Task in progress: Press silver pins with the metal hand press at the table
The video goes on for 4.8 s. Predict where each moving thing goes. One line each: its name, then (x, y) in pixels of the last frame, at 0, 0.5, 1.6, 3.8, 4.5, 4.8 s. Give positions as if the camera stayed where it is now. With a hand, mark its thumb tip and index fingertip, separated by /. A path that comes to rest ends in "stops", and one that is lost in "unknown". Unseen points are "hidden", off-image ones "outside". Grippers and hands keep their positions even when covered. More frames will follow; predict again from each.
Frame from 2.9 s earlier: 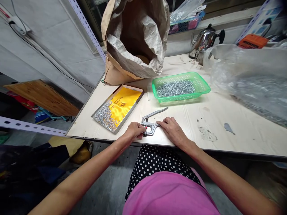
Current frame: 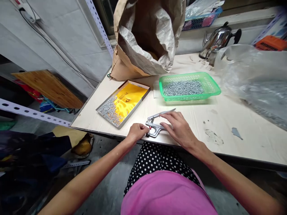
metal hand press: (157, 126) (155, 130) (156, 129) (156, 134) (154, 128) (158, 130)
left hand: (149, 131)/(148, 133) (149, 135)/(148, 137) (149, 136)/(147, 138) (158, 134)/(157, 123) (174, 138)/(176, 131) (144, 126)/(144, 123)
right hand: (163, 124)/(158, 116) (167, 132)/(163, 128) (164, 134)/(160, 116) (144, 114)/(138, 104) (168, 116)/(166, 118) (170, 117)/(167, 119)

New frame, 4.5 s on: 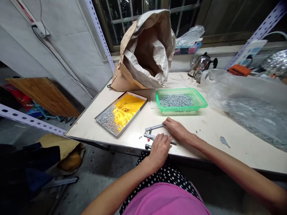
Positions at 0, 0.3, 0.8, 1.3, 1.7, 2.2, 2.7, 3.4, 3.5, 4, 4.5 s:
metal hand press: (152, 136) (156, 138) (156, 137) (158, 139) (157, 136) (157, 136) (157, 136) (157, 137) (157, 137) (158, 137) (155, 136)
small silver pin: hidden hidden hidden hidden hidden (145, 134) (150, 140) (150, 141) (150, 141) (150, 141) hidden
left hand: (171, 145)/(172, 138) (143, 134)/(143, 131) (158, 111)/(159, 109) (118, 120)/(117, 123) (126, 121)/(124, 123) (143, 133)/(144, 135) (151, 138)/(150, 140) (152, 141)/(147, 145) stops
right hand: (165, 125)/(163, 127) (167, 125)/(164, 127) (167, 125)/(164, 127) (167, 128)/(163, 128) (167, 126)/(163, 125) (166, 143)/(160, 140) (170, 139)/(167, 141) (172, 140)/(167, 140) (172, 140)/(168, 141) (166, 133)/(164, 131) (159, 139)/(155, 138)

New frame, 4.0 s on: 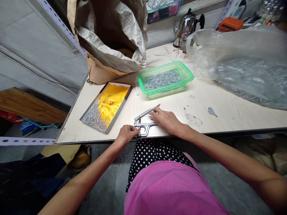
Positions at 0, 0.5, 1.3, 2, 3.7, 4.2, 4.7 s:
metal hand press: (145, 124) (140, 124) (144, 124) (145, 124) hidden hidden (132, 131)
right hand: (153, 118)/(151, 116) (145, 126)/(141, 127) (146, 110)/(145, 110) (148, 126)/(144, 111) unknown

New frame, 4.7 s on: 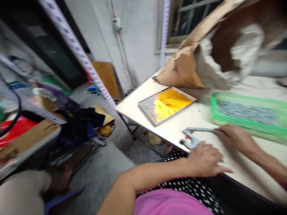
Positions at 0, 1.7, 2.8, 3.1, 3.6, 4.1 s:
metal hand press: (193, 139) (213, 128) (199, 136) (223, 129) (201, 137) (202, 138)
small silver pin: hidden hidden (190, 136) (190, 137) (192, 138) (193, 141)
left hand: (236, 177)/(220, 161) (164, 113)/(162, 115) (192, 134)/(188, 136) (188, 122)/(186, 125) (193, 140)/(189, 139) (195, 145)/(187, 142)

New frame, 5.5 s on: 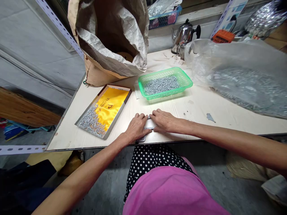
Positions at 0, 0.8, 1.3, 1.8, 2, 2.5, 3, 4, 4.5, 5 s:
metal hand press: (148, 127) (139, 125) (137, 131) (137, 131) (136, 131) (138, 129) (140, 128) (140, 127) (141, 128) (141, 129)
left hand: (150, 131)/(148, 119) (159, 136)/(157, 124) (164, 141)/(158, 129) (163, 149)/(160, 137) (125, 139)/(127, 135) (104, 126)/(103, 127) (98, 125)/(100, 125) (136, 132)/(130, 138) (139, 135)/(132, 138) (140, 138)/(132, 141)
right hand: (155, 129)/(152, 119) (152, 112)/(151, 112) (135, 133)/(135, 133) (126, 119)/(127, 121) (149, 83)/(149, 83) (147, 131)/(146, 128) (150, 128)/(149, 129) (150, 127)/(147, 128) (149, 128)/(148, 129) (148, 133)/(143, 114)

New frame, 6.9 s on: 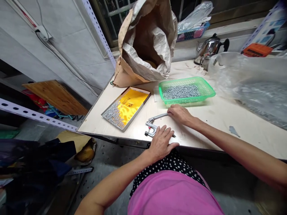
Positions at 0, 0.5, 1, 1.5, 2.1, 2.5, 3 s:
left hand: (179, 145)/(175, 133) (154, 144)/(156, 143) (120, 119)/(120, 123) (121, 118)/(121, 121) (148, 128)/(147, 130) (154, 130)/(149, 133) (156, 132)/(148, 134)
right hand: (168, 113)/(168, 114) (144, 129)/(145, 130) (179, 94)/(178, 91) (163, 132)/(161, 131) (165, 129)/(164, 130) stops

